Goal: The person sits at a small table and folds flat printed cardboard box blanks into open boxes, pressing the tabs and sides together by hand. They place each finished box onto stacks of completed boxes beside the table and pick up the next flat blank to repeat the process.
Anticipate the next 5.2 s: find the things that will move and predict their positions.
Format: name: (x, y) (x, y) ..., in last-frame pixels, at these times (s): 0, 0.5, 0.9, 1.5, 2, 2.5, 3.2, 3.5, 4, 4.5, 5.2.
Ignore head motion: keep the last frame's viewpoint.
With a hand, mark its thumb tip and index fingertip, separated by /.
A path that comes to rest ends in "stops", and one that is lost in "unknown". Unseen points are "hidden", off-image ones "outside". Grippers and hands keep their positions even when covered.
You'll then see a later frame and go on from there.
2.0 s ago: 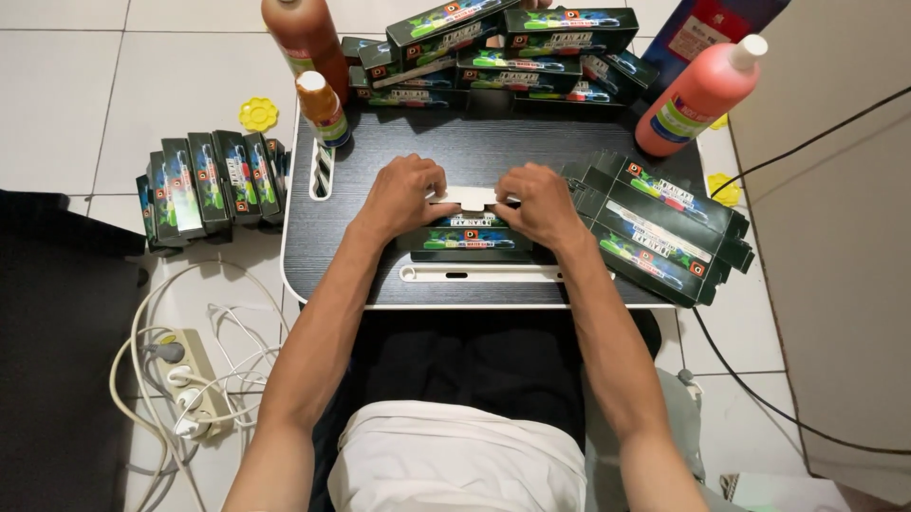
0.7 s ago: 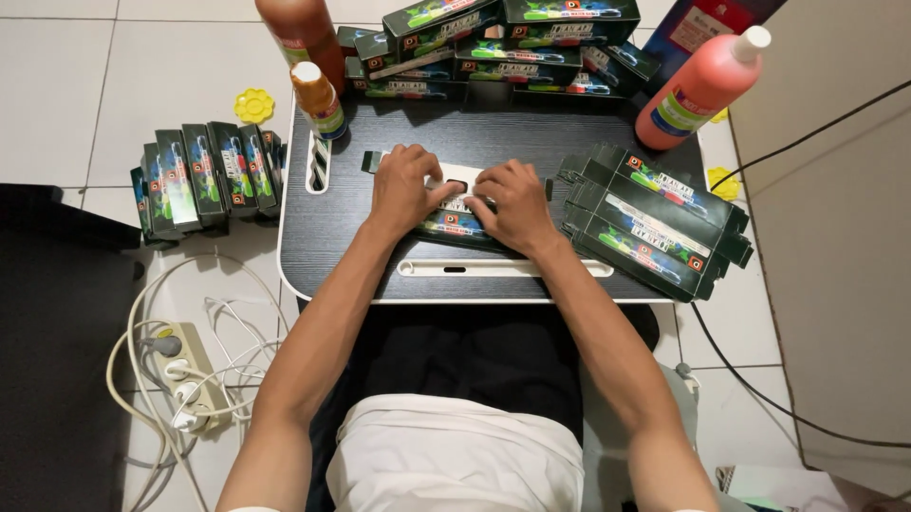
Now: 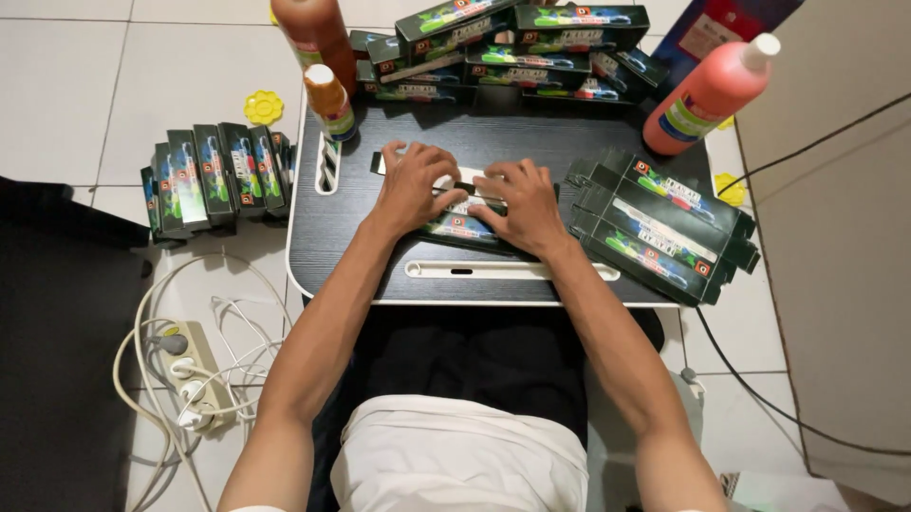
dark green printed cardboard box blank: (461, 205) (469, 171) (484, 226) (486, 232) (484, 237) (485, 236) (478, 247) (476, 253) stops
left hand: (464, 197)/(454, 183) (426, 139)/(412, 142) (442, 159)/(429, 140) (450, 162)/(442, 170) (445, 178)/(441, 165) (458, 193)/(448, 161) (453, 193)/(427, 136) (448, 195)/(434, 134) (473, 214)/(464, 199) (467, 218)/(463, 203) (469, 229)/(463, 202)
right hand: (471, 208)/(472, 183) (512, 161)/(546, 126) (504, 195)/(525, 140) (504, 194)/(523, 146) (500, 189)/(515, 153) (500, 188)/(517, 149) (491, 194)/(507, 155) (493, 210)/(499, 166) (494, 200)/(499, 173) (480, 212)/(479, 205) (477, 213)/(467, 197)

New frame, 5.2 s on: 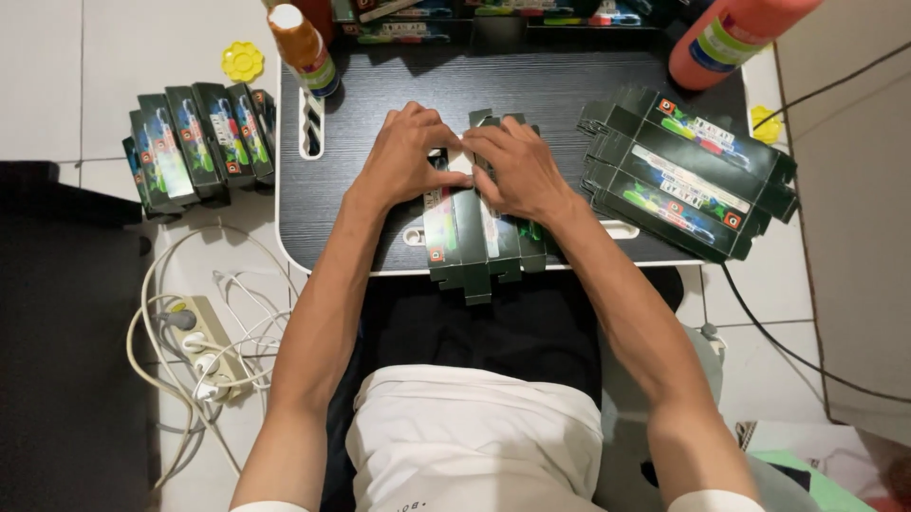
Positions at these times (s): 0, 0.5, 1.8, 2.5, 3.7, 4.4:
left hand: (467, 182)/(459, 151) (463, 162)/(459, 142) (453, 116)/(437, 84) (460, 135)/(454, 110) (459, 126)/(444, 135) (460, 125)/(447, 137)
right hand: (474, 163)/(463, 146) (467, 158)/(462, 138) (490, 149)/(498, 120) (491, 145)/(500, 114) (490, 135)/(488, 120) (473, 151)/(488, 105)

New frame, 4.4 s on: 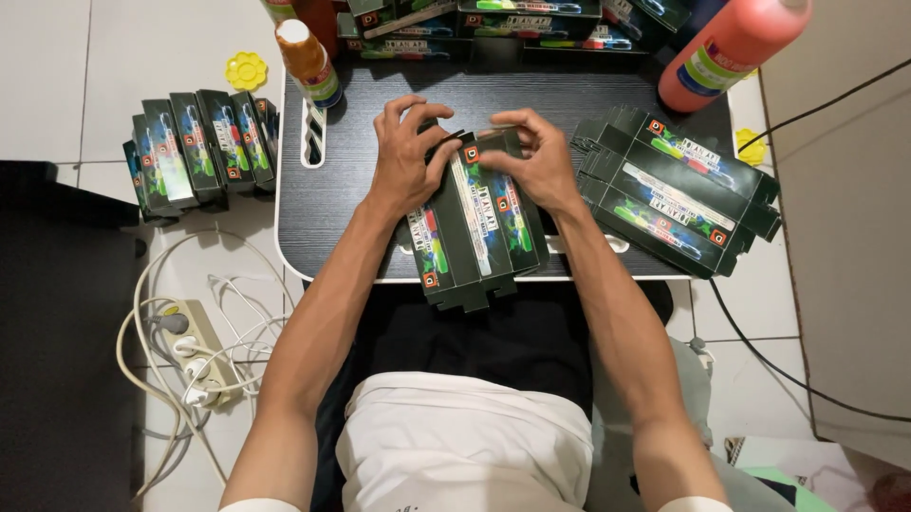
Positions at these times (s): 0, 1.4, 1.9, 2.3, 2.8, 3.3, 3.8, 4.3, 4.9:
dark green printed cardboard box blank: (471, 218) (494, 226) (482, 231) (487, 223) (484, 219) (485, 218) (473, 205) (468, 209) (462, 205)
left hand: (462, 138)/(449, 149) (456, 163)/(458, 148) (465, 159)/(449, 128) (476, 153)/(478, 142) (480, 150)/(469, 154) (486, 156)/(477, 130) (465, 142)/(458, 102) (461, 141)/(443, 97) (444, 152)/(435, 107)
right hand: (474, 162)/(489, 119) (569, 106)/(508, 132) (503, 187)/(495, 169) (510, 184)/(507, 165) (507, 181)/(508, 165) (490, 153)/(489, 155) (494, 144)/(497, 148) (495, 150)/(494, 139) (470, 171)/(478, 129)

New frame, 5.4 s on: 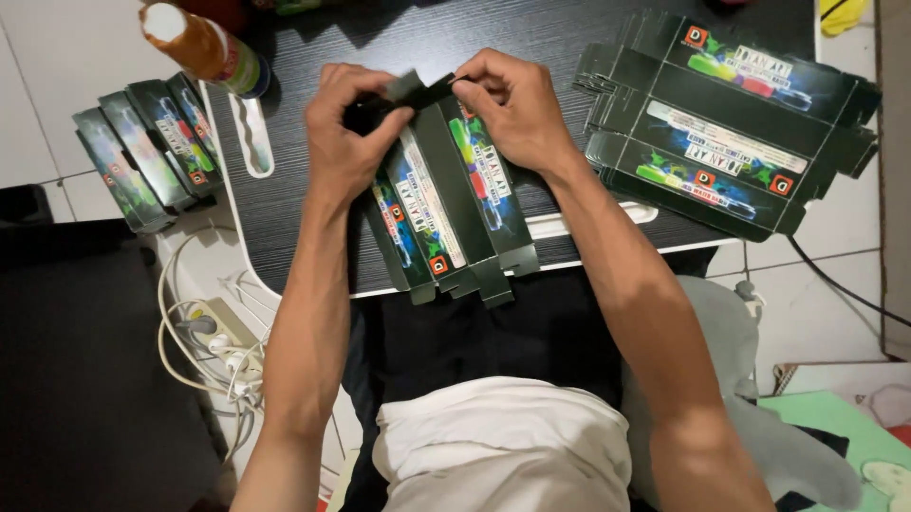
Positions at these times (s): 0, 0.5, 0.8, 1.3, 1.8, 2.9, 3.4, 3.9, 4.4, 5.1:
dark green printed cardboard box blank: (447, 192) (453, 189) (448, 192) (451, 194) (448, 194) (448, 187) (454, 173) (462, 185) (473, 176) (468, 180)
left hand: (409, 115)/(397, 85) (413, 126)/(411, 118) (425, 119)/(418, 119) (433, 116)/(422, 118) (419, 96)/(418, 89) (431, 103)/(432, 88) (415, 104)/(399, 49) (424, 109)/(418, 86) (434, 111)/(422, 97) (438, 112)/(426, 112)
right hand: (455, 94)/(452, 93) (476, 91)/(462, 85) (461, 98)/(456, 68) (450, 109)/(449, 91) (451, 96)/(438, 80) (461, 91)/(453, 73) (475, 77)/(462, 62) (461, 92)/(455, 77) (480, 70)/(475, 70) (479, 67)/(484, 77)

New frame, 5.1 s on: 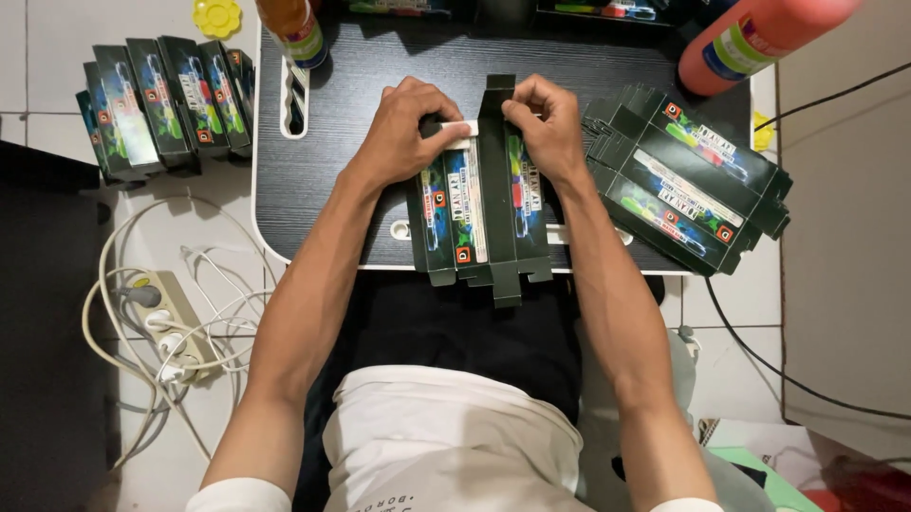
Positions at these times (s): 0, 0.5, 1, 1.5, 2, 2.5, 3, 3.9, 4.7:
dark green printed cardboard box blank: (481, 196) (481, 198) (484, 182) (485, 183) (484, 186) (470, 153) (513, 120) (484, 118) (484, 117)
left hand: (467, 134)/(457, 132) (468, 117)/(459, 93) (451, 103)/(451, 96) (449, 115)/(446, 104) (447, 100)/(448, 92) (447, 116)/(439, 112) (484, 151)/(496, 121) (434, 121)/(432, 32) (450, 126)/(449, 40)
right hand: (505, 106)/(509, 114) (490, 124)/(500, 107) (507, 109)/(519, 94) (506, 110)/(519, 97) (503, 112)/(515, 98) (523, 81)/(569, 91) (572, 113)/(514, 92) (536, 130)/(531, 87) (515, 108)/(530, 39)

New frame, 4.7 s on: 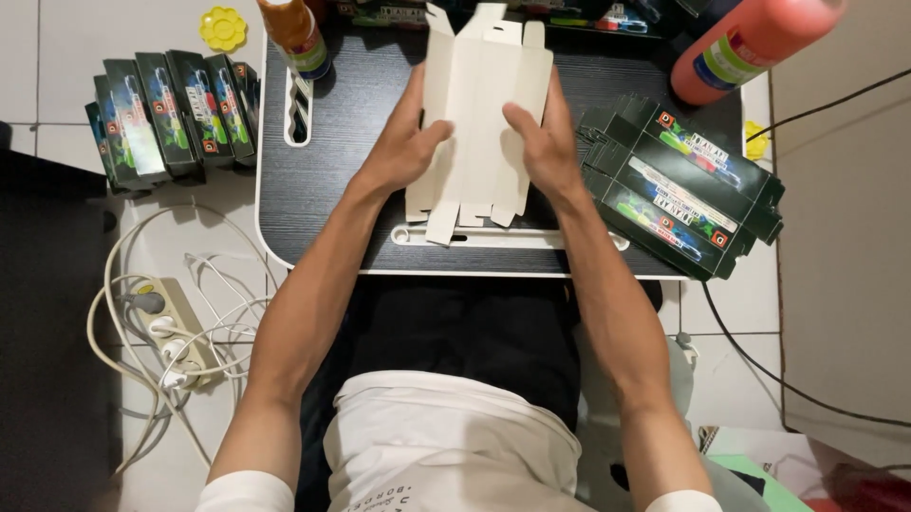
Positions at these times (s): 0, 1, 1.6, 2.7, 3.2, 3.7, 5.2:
dark green printed cardboard box blank: (478, 125) (495, 147) (479, 139) (468, 133) (486, 132) (493, 152) (483, 164)
left hand: (446, 134)/(445, 52) (489, 161)/(469, 62) (492, 147)/(446, 53) (482, 180)/(472, 76) (464, 140)/(476, 94) (464, 122)/(442, 47) (465, 120)/(461, 67)
right hand: (508, 116)/(521, 51) (520, 101)/(519, 39) (495, 102)/(500, 62) (471, 66)/(481, 27) (496, 94)/(507, 76) (508, 104)/(517, 62) (502, 98)/(500, 86)

